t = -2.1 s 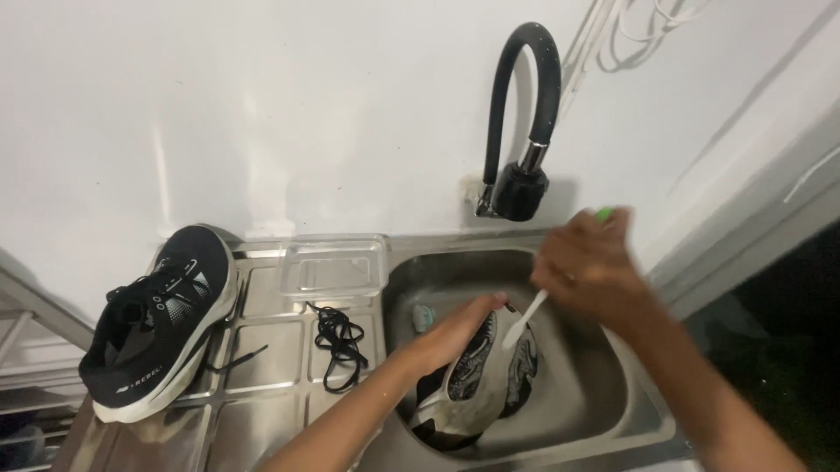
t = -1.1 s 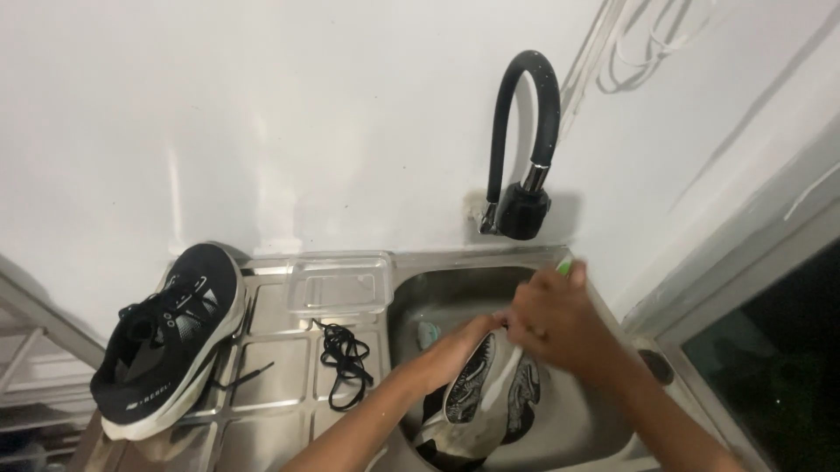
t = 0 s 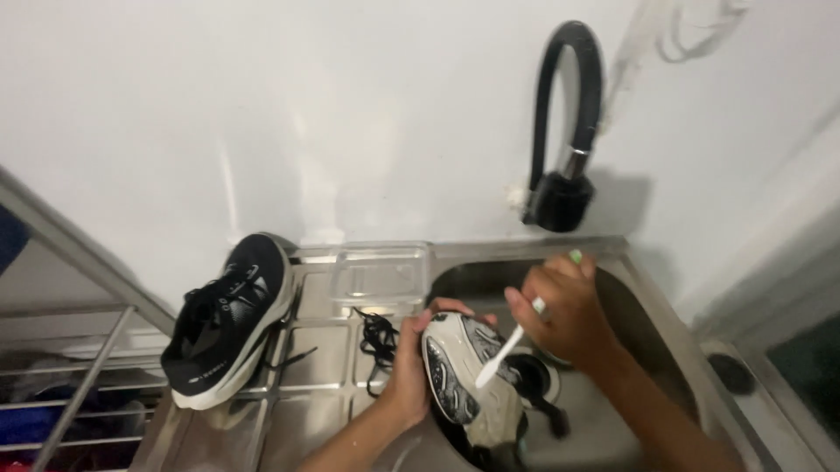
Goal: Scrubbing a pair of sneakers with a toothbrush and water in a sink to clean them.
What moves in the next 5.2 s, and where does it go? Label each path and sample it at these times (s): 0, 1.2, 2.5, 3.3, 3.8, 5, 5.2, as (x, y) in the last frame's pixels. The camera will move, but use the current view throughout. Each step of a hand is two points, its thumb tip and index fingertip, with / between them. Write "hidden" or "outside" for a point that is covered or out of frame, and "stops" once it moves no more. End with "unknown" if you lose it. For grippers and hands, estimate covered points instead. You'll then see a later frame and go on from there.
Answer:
black sneaker with white sole: (475, 391) (472, 387) (479, 391) (498, 380) (530, 353) (495, 360) (494, 363)
white and green toothbrush: (524, 325) (525, 324) (519, 321) (583, 247) (613, 233) (527, 274) (559, 262)
left hand: (427, 314)/(468, 317) (426, 322)/(464, 329) (427, 321)/(474, 334) (490, 297)/(527, 328) (538, 249)/(573, 278) (493, 254)/(513, 277) (484, 253)/(516, 284)
right hand: (511, 301)/(527, 314) (526, 294)/(542, 319) (524, 287)/(539, 313) (591, 232)/(583, 251) (625, 213)/(582, 244) (536, 279)/(523, 283) (556, 249)/(551, 255)

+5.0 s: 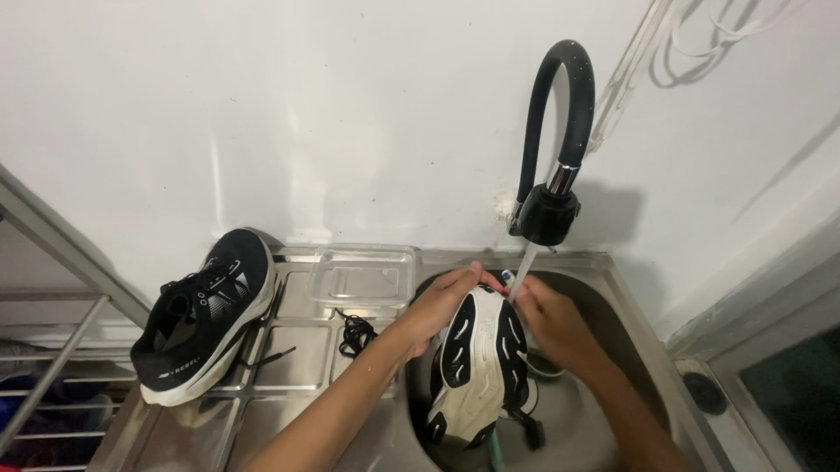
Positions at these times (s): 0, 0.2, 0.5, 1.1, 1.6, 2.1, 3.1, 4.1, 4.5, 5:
black sneaker with white sole: (475, 367) (474, 371) (469, 374) (459, 373) (459, 366) (474, 387) (491, 413) (485, 401) (483, 400) (484, 394)
white and green toothbrush: (512, 283) (544, 273) (553, 288) (464, 266) (414, 276) (561, 306) (577, 316) (541, 339) (528, 353) (548, 315)
left hand: (479, 261)/(498, 285) (471, 260)/(501, 293) (470, 297)/(490, 295) (425, 297)/(462, 304) (428, 299)/(469, 308) (461, 297)/(497, 304) (526, 321)/(532, 340) (501, 314)/(522, 328) (502, 306)/(525, 316) (491, 304)/(516, 319)
right hand: (521, 288)/(508, 292) (542, 260)/(537, 265) (538, 243)/(536, 242) (475, 272)/(476, 269) (416, 269)/(425, 284) (576, 297)/(572, 304) (566, 287)/(587, 301) (525, 320)/(548, 322) (527, 319)/(543, 326) (541, 300)/(562, 312)

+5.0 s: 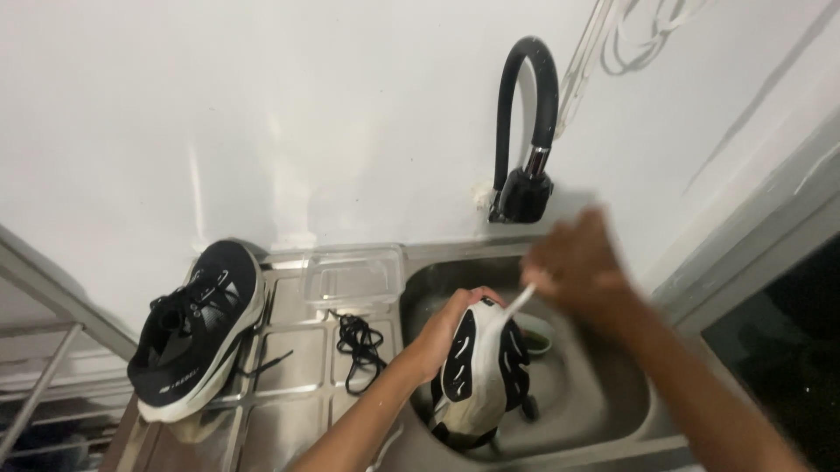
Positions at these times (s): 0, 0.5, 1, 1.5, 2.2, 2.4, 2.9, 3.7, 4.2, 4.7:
black sneaker with white sole: (478, 372) (469, 368) (463, 365) (466, 368) (467, 368) (468, 367) (465, 366) (460, 366) (465, 367) (471, 369)
white and green toothbrush: (530, 290) (517, 292) (519, 289) (510, 300) (514, 294) (521, 287) (509, 304) (495, 316) (505, 307) (525, 279)
left hand: (477, 288)/(500, 300) (447, 285)/(477, 304) (436, 285)/(469, 303) (442, 289)/(474, 304) (437, 284)/(478, 303) (434, 285)/(478, 305) (434, 283)/(475, 297) (427, 274)/(465, 289) (434, 276)/(471, 291) (443, 276)/(482, 294)
right hand: (523, 277)/(542, 287) (518, 274)/(517, 274) (521, 271)/(522, 276) (519, 273)/(524, 278) (518, 277)/(515, 283) (513, 271)/(529, 283) (505, 278)/(528, 287) (494, 291)/(517, 301) (497, 285)/(524, 294) (515, 260)/(534, 271)

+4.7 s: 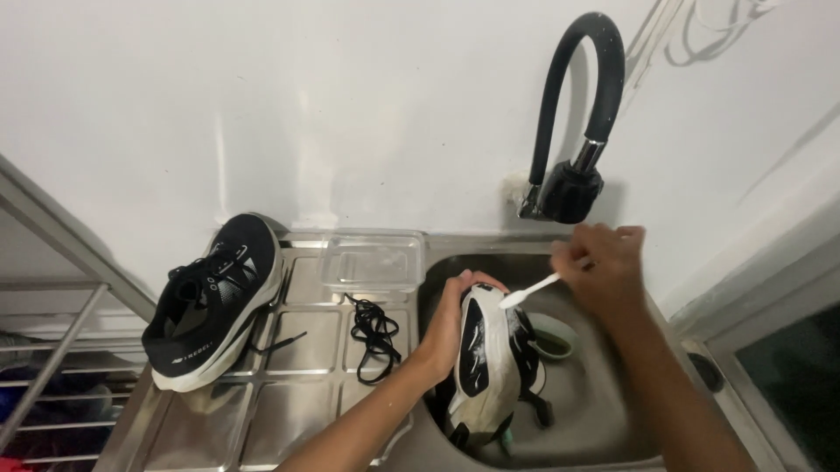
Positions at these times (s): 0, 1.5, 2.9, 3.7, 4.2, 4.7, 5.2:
black sneaker with white sole: (490, 366) (492, 370) (511, 337) (483, 353) (476, 354) (477, 354) (466, 355)
white and green toothbrush: (555, 277) (530, 317) (588, 236) (524, 267) (542, 346) (576, 387) (559, 387)
left hand: (468, 267)/(508, 289) (482, 270)/(519, 297) (516, 235)/(547, 258) (491, 254)/(521, 273) (477, 265)/(511, 284) (468, 269)/(501, 279) (441, 277)/(473, 284)
right hand: (546, 254)/(566, 268) (527, 280)/(546, 292) (597, 216)/(556, 220) (517, 276)/(503, 281) (513, 282)/(507, 302) (545, 338)/(546, 328) (541, 253)/(538, 265)

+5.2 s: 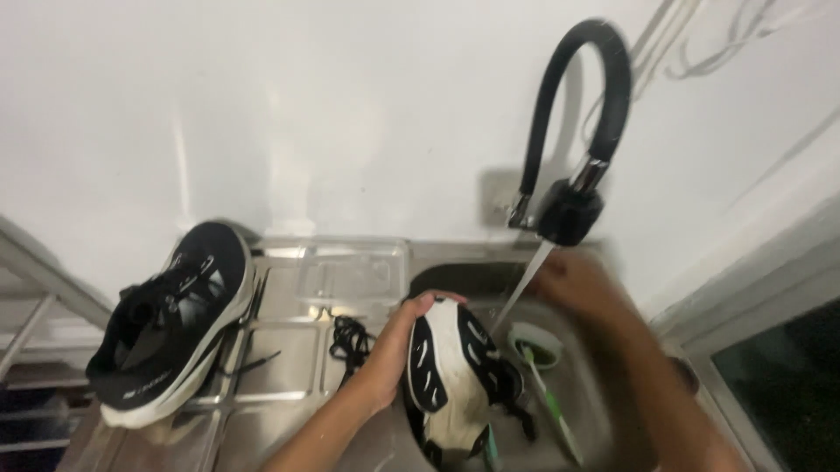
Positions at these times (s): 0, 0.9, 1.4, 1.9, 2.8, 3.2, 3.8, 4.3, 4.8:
black sneaker with white sole: (455, 378) (449, 379) (453, 375) (452, 374) (502, 375) (499, 367) (477, 345) stops
black brush: (521, 417) (516, 343) (417, 260) (461, 264) (554, 247) (533, 276) (531, 358) (564, 350) (554, 373)
left hand: (429, 294)/(462, 300) (425, 300)/(461, 313) (415, 299)/(455, 317) (409, 298)/(446, 298) (464, 325)/(495, 364) (470, 328)/(523, 386) (452, 322)/(507, 359) (457, 327)/(512, 366) (455, 326)/(501, 361)
right hand: (532, 262)/(528, 273) (521, 319)/(524, 320) (438, 254)/(447, 258) (493, 278)/(491, 293) (553, 268)/(545, 278) (555, 276)/(542, 275) (502, 359)/(512, 365) (512, 356)/(525, 364) (503, 375)/(519, 392)

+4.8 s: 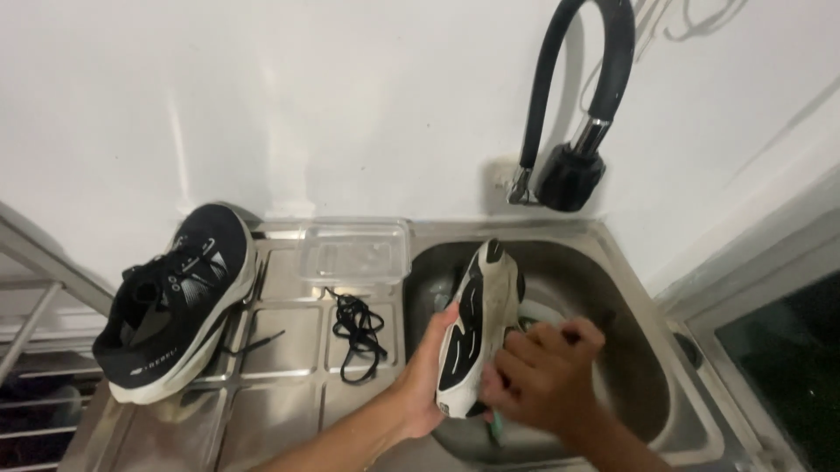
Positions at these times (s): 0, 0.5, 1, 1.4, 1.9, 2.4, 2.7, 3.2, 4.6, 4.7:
black brush: (558, 347) (571, 329) (570, 321) (557, 337) (568, 312) (544, 345) (544, 343) (560, 324) (577, 323) (575, 317)
left hand: (457, 306)/(505, 340) (457, 309)/(506, 343) (463, 308)/(513, 335) (460, 310)/(505, 334) (459, 306)/(509, 335) (455, 302)/(497, 322) (453, 303)/(487, 317) (456, 307)/(479, 325) (457, 307)/(510, 329) (454, 308)/(494, 321)
right hand: (507, 352)/(523, 369) (517, 347)/(525, 355) (517, 332)/(527, 347) (506, 348)/(515, 358) (515, 325)/(525, 336) (503, 350)/(512, 360) (504, 349)/(515, 363) (507, 341)/(517, 350) (528, 327)/(539, 337) (516, 334)/(532, 342)

